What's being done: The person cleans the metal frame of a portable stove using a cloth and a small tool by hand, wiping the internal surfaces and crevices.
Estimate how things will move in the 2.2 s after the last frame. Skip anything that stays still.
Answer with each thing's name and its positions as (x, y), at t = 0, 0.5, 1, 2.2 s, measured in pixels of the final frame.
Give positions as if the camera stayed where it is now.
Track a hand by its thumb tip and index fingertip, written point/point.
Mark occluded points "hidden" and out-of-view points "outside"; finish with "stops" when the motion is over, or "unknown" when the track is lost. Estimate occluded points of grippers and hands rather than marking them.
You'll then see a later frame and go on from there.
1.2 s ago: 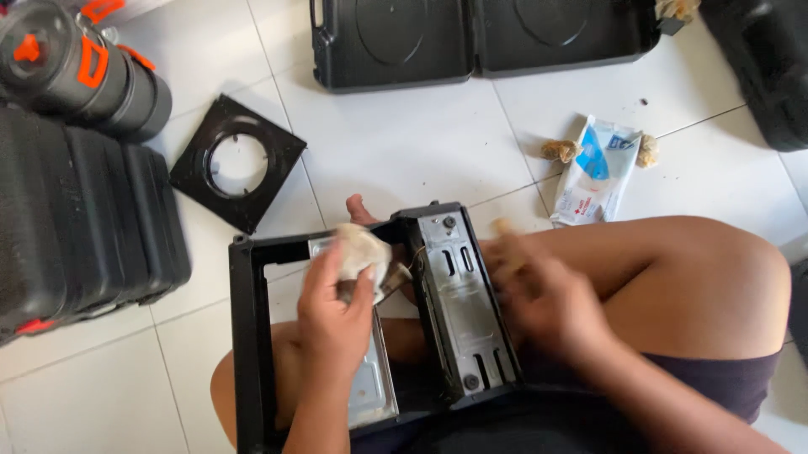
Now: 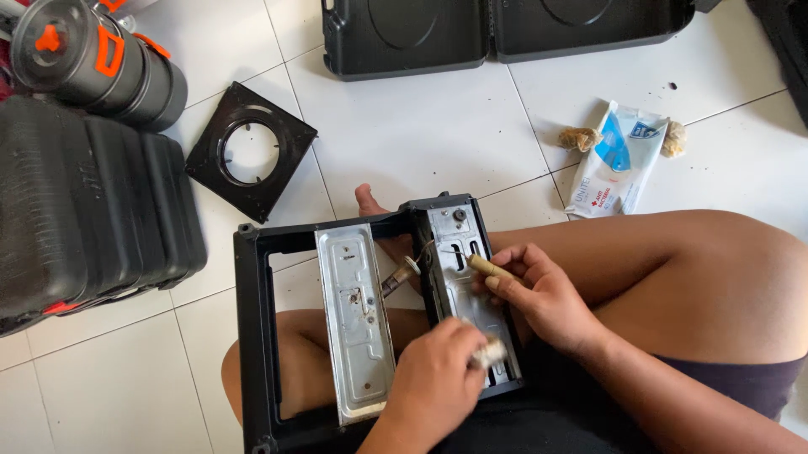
crumpled white cloth wipe: (489, 353) (392, 219) (422, 222) (445, 246)
left hand: (480, 366)/(483, 348) (375, 226)/(376, 216) (415, 228)/(411, 233) (439, 279)/(436, 207)
right hand: (493, 279)/(497, 264) (492, 272)/(481, 252) (492, 272)/(482, 254) (453, 264)/(452, 251)

